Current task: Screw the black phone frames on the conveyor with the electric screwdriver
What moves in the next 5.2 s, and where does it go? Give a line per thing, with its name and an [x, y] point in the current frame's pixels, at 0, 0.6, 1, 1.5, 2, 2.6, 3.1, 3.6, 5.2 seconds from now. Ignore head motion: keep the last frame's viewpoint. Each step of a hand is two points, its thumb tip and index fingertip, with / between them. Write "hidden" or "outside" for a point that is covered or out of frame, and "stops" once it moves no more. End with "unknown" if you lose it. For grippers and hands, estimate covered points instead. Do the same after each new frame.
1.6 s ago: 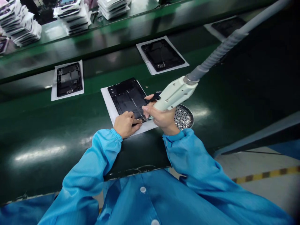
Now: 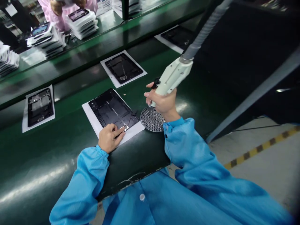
pale green electric screwdriver: [172, 77] [166, 79] [166, 79] [140, 97] [134, 106] [134, 107] [134, 106] [155, 97] [149, 107]
black device frame on white sheet: [113, 112] [113, 112] [113, 112] [113, 112] [113, 112] [113, 112] [113, 112] [113, 112] [49, 100]
left hand: [124, 132]/[124, 128] [124, 132]/[123, 127] [124, 133]/[122, 129] [127, 132]/[124, 127] [129, 132]/[126, 128] [128, 132]/[126, 129] [128, 132]/[126, 128] [117, 135]/[118, 133] [73, 113]/[73, 113]
right hand: [144, 93]/[148, 88] [142, 95]/[145, 90] [141, 95]/[145, 90] [118, 115]/[120, 108] [114, 123]/[115, 117] [114, 125]/[116, 117] [112, 125]/[118, 118] [125, 113]/[131, 107] [125, 120]/[131, 118]

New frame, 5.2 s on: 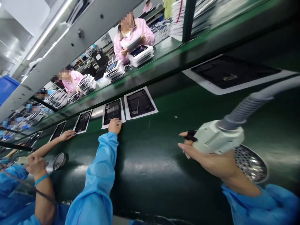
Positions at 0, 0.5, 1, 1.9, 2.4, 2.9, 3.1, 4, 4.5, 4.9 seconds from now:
pale green electric screwdriver: [217, 137] [191, 136] [189, 126] [282, 109] [262, 110] [258, 109] [258, 111] [290, 115] [195, 128] [189, 135]
black device frame on white sheet: [140, 103] [141, 99] [153, 107] [164, 137] [161, 133] stops
left hand: [121, 122]/[121, 122] [138, 113]/[140, 113] [149, 125]/[151, 126] [168, 161]/[169, 160] [157, 151]/[156, 150] [161, 148]/[158, 148] [164, 149]/[162, 150] [172, 161]/[171, 159] [170, 158]/[174, 154] [170, 158]/[175, 156]
right hand: [177, 143]/[184, 143] [174, 141]/[176, 138] [178, 140]/[185, 138] [216, 121]/[224, 115] [210, 120]/[216, 115] [208, 121]/[216, 117] [208, 121]/[216, 117] [209, 123]/[223, 120] [165, 137]/[169, 132] [161, 143]/[165, 137]

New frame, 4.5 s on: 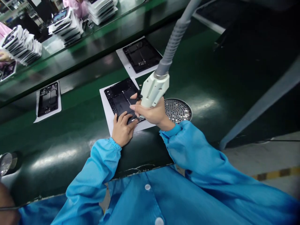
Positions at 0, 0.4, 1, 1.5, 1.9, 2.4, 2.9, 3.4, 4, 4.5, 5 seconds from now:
pale green electric screwdriver: [154, 91] [149, 99] [220, 61] [206, 63] [201, 65] [218, 60] [146, 97] [146, 103] [172, 88] [174, 92] [158, 100]
black device frame on white sheet: [126, 102] [126, 102] [126, 102] [126, 102] [126, 102] [126, 102] [126, 102] [126, 102] [126, 102] [124, 108] [69, 84]
left hand: [135, 125]/[138, 121] [135, 125]/[139, 122] [135, 125]/[138, 121] [134, 126]/[136, 124] [133, 127]/[135, 124] [132, 126]/[133, 123] [135, 126]/[135, 122] [135, 127]/[136, 122] [130, 129]/[130, 125] [112, 123]/[108, 129] [56, 96]/[50, 94]
right hand: [130, 105]/[133, 100] [127, 113]/[130, 106] [164, 86]/[171, 79] [167, 81]/[172, 75] [166, 82]/[170, 77] [167, 81]/[174, 75] [124, 111]/[126, 105] [124, 117]/[126, 111] [137, 106]/[139, 97] [139, 107]/[143, 104] [136, 109]/[136, 102]

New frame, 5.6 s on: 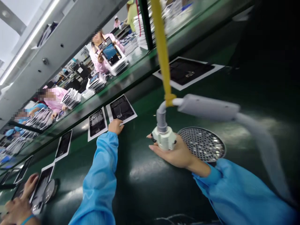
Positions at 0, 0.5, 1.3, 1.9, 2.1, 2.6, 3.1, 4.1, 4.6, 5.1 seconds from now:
pale green electric screwdriver: [164, 137] [157, 135] [200, 110] [208, 99] [205, 100] [201, 100] [196, 102] [192, 103] [188, 102] [182, 101]
black device frame on white sheet: [122, 109] [128, 117] [142, 136] [138, 133] [138, 137] [148, 147] [149, 148] [153, 162] [151, 166] [139, 139]
right hand: [150, 145]/[149, 142] [151, 141]/[155, 141] [169, 125]/[173, 119] [178, 114]/[180, 109] [177, 114]/[179, 110] [176, 113]/[178, 110] [174, 115]/[177, 112] [173, 116]/[175, 112] [171, 114]/[174, 112] [170, 113]/[173, 111]

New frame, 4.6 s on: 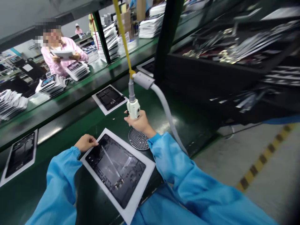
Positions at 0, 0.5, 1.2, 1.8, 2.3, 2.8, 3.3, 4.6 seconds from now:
pale green electric screwdriver: [134, 109] [130, 108] [138, 107] [140, 107] [144, 107] [144, 108] [143, 110] [120, 135]
black device frame on white sheet: [115, 169] [105, 145] [104, 144] stops
left hand: [99, 144]/[95, 146] [93, 123]/[92, 125] [115, 168]/[116, 166] [109, 157]/[109, 154] [115, 154]/[115, 156] [118, 155]/[118, 154] [119, 160]/[120, 157] [120, 157]/[123, 153]
right hand: [124, 118]/[127, 117] [123, 118]/[125, 116] [126, 119]/[128, 116] [128, 120]/[129, 117] [129, 121]/[129, 118] [129, 122]/[130, 118] [127, 125]/[130, 121] [107, 149]/[107, 143]

